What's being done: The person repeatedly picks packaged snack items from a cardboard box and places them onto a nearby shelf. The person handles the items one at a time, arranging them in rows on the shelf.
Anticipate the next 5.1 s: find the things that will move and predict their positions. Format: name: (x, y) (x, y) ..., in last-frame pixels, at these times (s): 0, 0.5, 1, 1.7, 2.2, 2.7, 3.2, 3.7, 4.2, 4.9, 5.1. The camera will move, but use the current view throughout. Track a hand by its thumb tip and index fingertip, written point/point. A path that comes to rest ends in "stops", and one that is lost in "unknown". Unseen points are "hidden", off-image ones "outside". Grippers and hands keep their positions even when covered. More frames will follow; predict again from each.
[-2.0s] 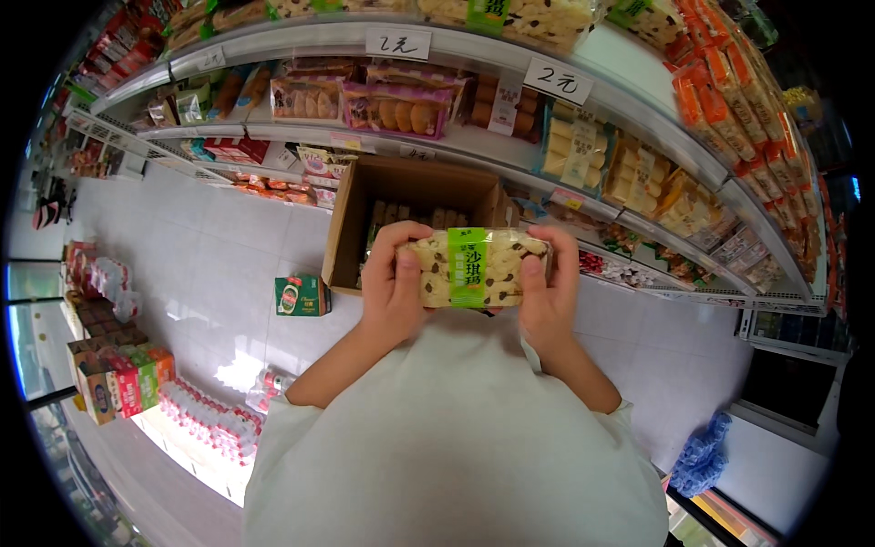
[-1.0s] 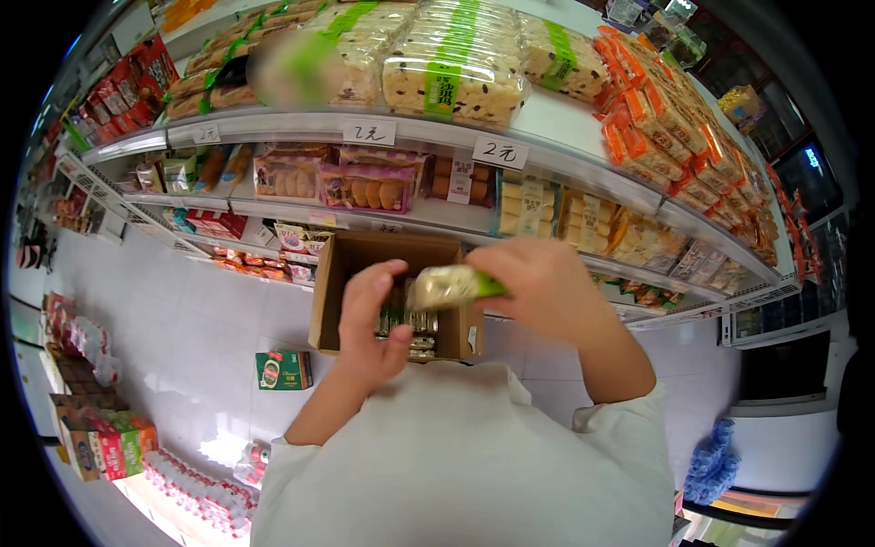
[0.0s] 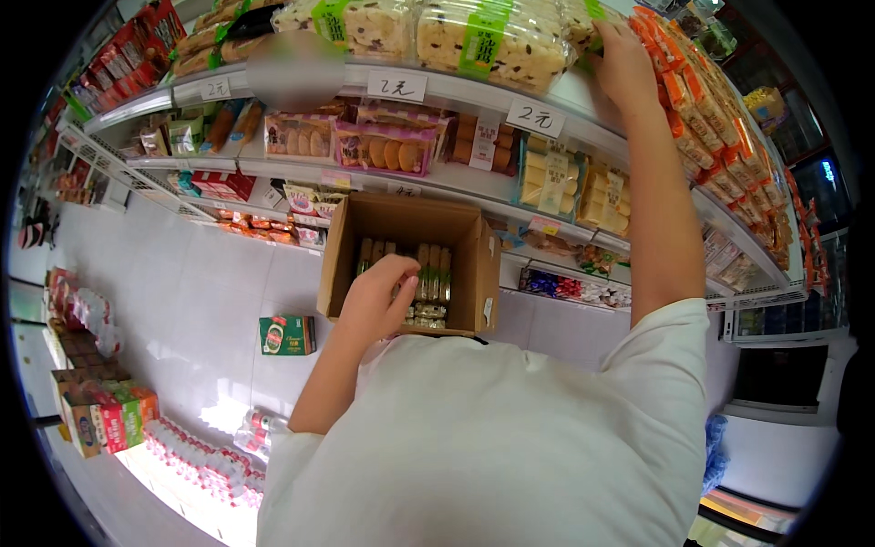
green-label sachima snack pack: (596, 30) (603, 59) (603, 59) (603, 59) (603, 59) (603, 59) (603, 59) hidden hidden hidden hidden
green-label sachima snack pack: hidden hidden hidden (436, 277) (430, 285) (435, 285) (470, 279) (615, 63) (600, 50) (604, 67) (604, 67)
left hand: (413, 281)/(415, 268) (417, 308)/(418, 297) (408, 316)/(415, 305) (397, 306)/(406, 299) (377, 270)/(382, 248) (381, 261)/(388, 250) (431, 284)/(428, 239) (413, 276)/(425, 256) (406, 273)/(412, 258) (388, 298)/(388, 290) (388, 309)/(383, 306)
right hand: (596, 52)/(596, 24) (474, 277)/(473, 269) (459, 311)/(458, 308) (472, 290)/(489, 250) (474, 270)/(461, 244) (487, 271)/(474, 255) (481, 301)/(478, 252) (613, 82)/(624, 47) (598, 67)/(595, 25) (459, 310)/(455, 305) (457, 311)/(453, 306)

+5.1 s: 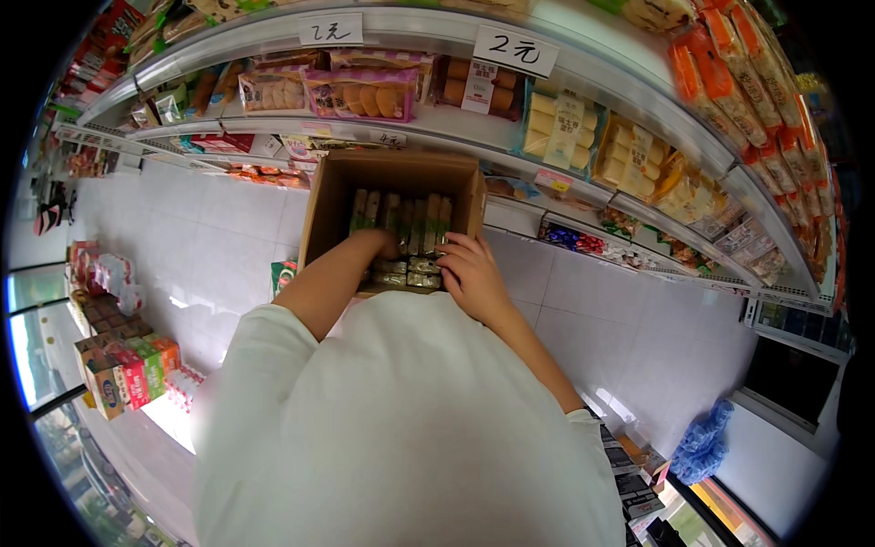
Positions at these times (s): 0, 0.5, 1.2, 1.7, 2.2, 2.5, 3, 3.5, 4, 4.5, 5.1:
green-label sachima snack pack: hidden (395, 228) (398, 257) (400, 263) (477, 198) (428, 238) (402, 258) (403, 258) (409, 248) (615, 69) outside
left hand: (390, 257)/(387, 254) (373, 251)/(386, 237) (343, 254)/(340, 226) (336, 244)/(348, 227) (390, 282)/(399, 219) (345, 245)/(352, 215) (332, 250)/(346, 220) (333, 242)/(351, 217) (346, 251)/(358, 216) (320, 245)/(306, 184) (345, 236)/(354, 220)
right hand: (447, 272)/(442, 266) (451, 264)/(446, 242) (451, 218)/(430, 204) (447, 234)/(436, 221) (443, 253)/(456, 203) (456, 273)/(476, 207) (475, 223)/(458, 202) (480, 221)/(459, 209) (457, 246)/(468, 215) (608, 124)/(639, 58) (624, 15)/outside

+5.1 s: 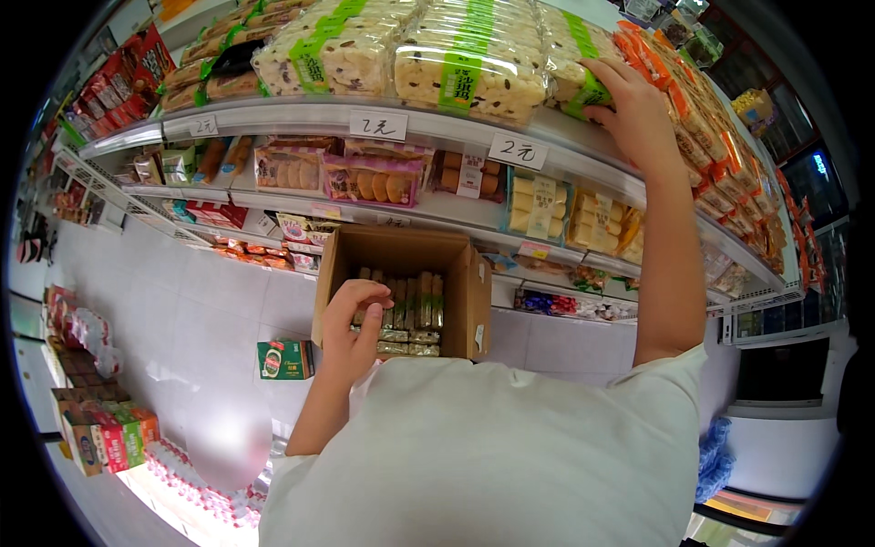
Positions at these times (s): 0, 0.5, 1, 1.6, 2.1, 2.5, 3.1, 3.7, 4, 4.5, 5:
green-label sachima snack pack: hidden hidden hidden hidden (419, 315) (448, 316) (478, 293) (594, 98) (583, 94) (576, 98) (586, 112)
left hand: (378, 303)/(385, 289) (390, 283)/(393, 275) (419, 332)/(425, 319) (407, 307)/(408, 304) (382, 295)/(377, 261) (413, 304)/(418, 285) (443, 319)/(430, 260) (407, 309)/(415, 286) (406, 304)/(414, 285) (433, 308)/(435, 296) (427, 337)/(438, 324)
right hand: (591, 107)/(588, 62) (608, 104)/(600, 53) (471, 333)/(466, 323) (478, 332)/(475, 323) (463, 328)/(465, 270) (503, 298)/(487, 285) (519, 316)/(514, 269) (603, 109)/(607, 68) (580, 107)/(585, 61) (585, 109)/(600, 61) (509, 325)/(510, 313)

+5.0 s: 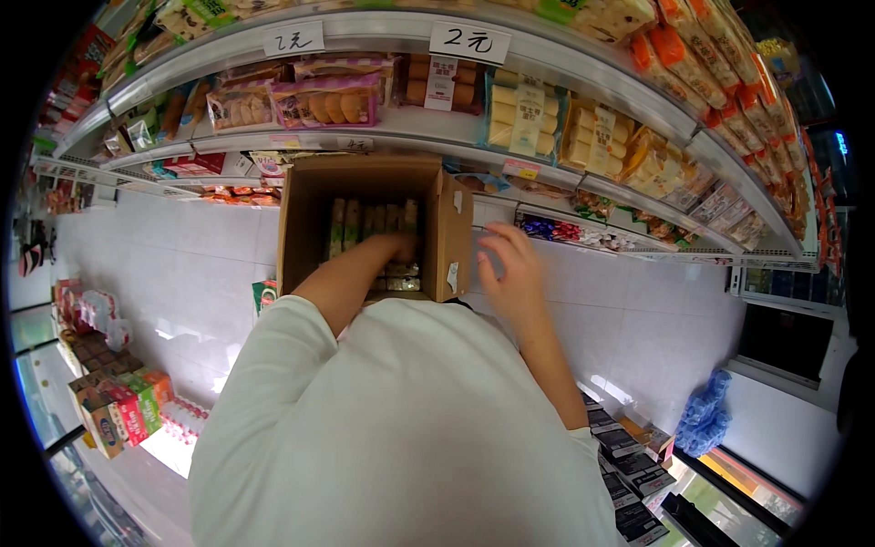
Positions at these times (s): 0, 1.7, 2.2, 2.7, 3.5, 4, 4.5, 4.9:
green-label sachima snack pack: hidden (402, 241) (606, 8) (572, 7) (594, 16) stops
green-label sachima snack pack: hidden hidden hidden hidden hidden hidden (320, 207) (295, 230)
left hand: (410, 266)/(423, 252) (371, 249)/(360, 218) (405, 121)/(418, 52) outside (283, 252)/(275, 224) (305, 273)/(304, 241) (311, 259)/(302, 216) (249, 219)/(262, 184)
right hand: (485, 257)/(486, 243) (439, 249)/(441, 205) (629, 56)/outside (587, 31)/outside (362, 231)/(355, 207) (364, 258)/(364, 248) (305, 266)/(309, 222) (345, 226)/(355, 182)

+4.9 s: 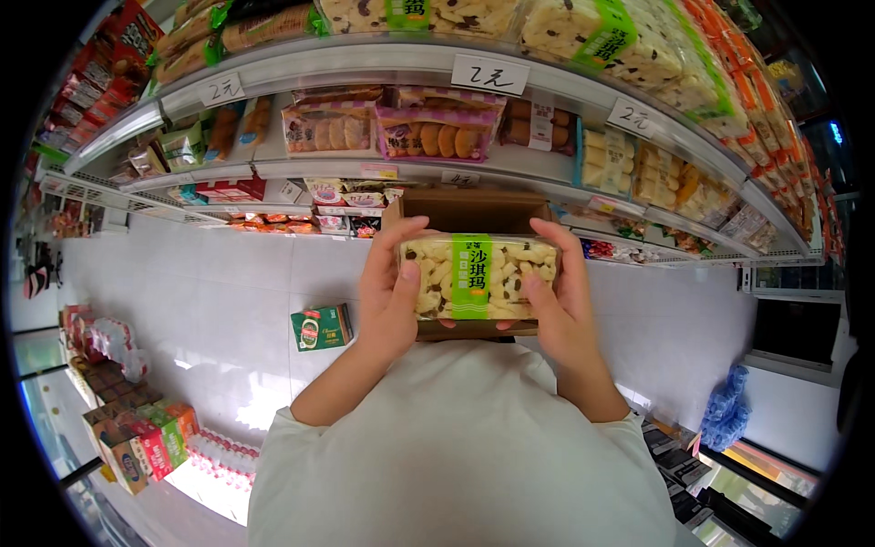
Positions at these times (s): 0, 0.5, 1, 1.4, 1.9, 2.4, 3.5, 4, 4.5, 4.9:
green-label sachima snack pack: (474, 276) (469, 280) (477, 211) outside outside hidden hidden hidden hidden hidden
green-label sachima snack pack: hidden hidden hidden hidden hidden hidden (443, 245) (454, 258) (455, 274) (442, 278)
left hand: (417, 265)/(419, 225) (394, 264)/(411, 244) (319, 283)/(350, 179) (363, 280)/(387, 249) (394, 278)/(404, 264) (424, 276)/(429, 266) (437, 297)/(436, 271) (404, 254)/(400, 224) (386, 249)/(407, 238) (368, 269)/(385, 252)
right hand: (531, 273)/(527, 229) (526, 262)/(520, 233) (538, 222)/(480, 173) outside outside (480, 189)/(456, 154) (430, 269)/(424, 267) (512, 258)/(522, 207) (497, 267)/(503, 226) (492, 249)/(481, 232)

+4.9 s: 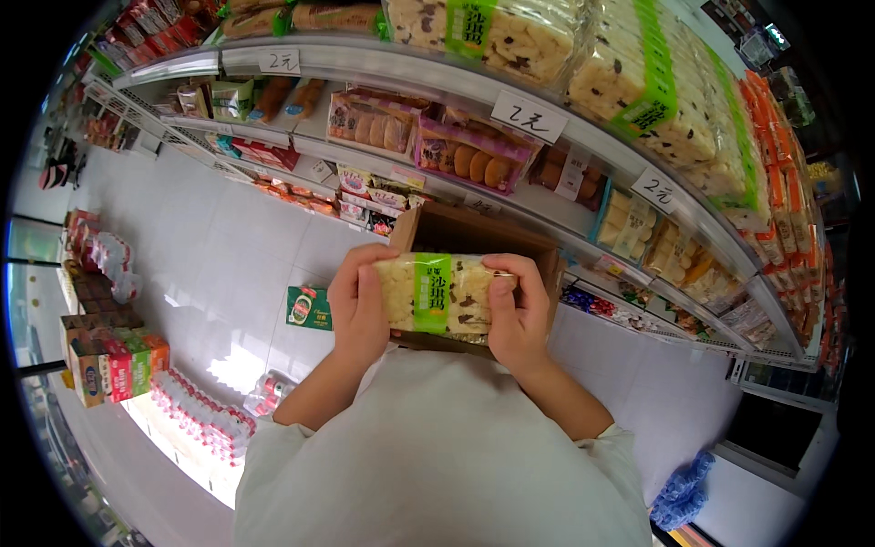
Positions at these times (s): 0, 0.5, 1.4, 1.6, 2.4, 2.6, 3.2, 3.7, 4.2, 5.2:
green-label sachima snack pack: (436, 294) (428, 262) outside hidden hidden hidden hidden hidden outside outside
green-label sachima snack pack: hidden hidden hidden hidden hidden hidden (484, 267) (472, 310) (451, 300) (485, 11)
left hand: (371, 267)/(391, 255) (312, 261)/(350, 210) (388, 265)/(400, 257) (412, 293)/(421, 291) (422, 320)/(433, 321) (422, 321)/(433, 322) (453, 304)/(446, 258) (417, 275)/(433, 262) (402, 281)/(409, 264) (325, 282)/(342, 236)
right hand: (490, 280)/(485, 262) (477, 286)/(413, 233) outside (484, 207)/(474, 163) (452, 328)/(451, 322) (454, 321)/(455, 316) (470, 332)/(472, 302) (522, 309)/(525, 266) (504, 285)/(489, 271) (529, 92)/outside

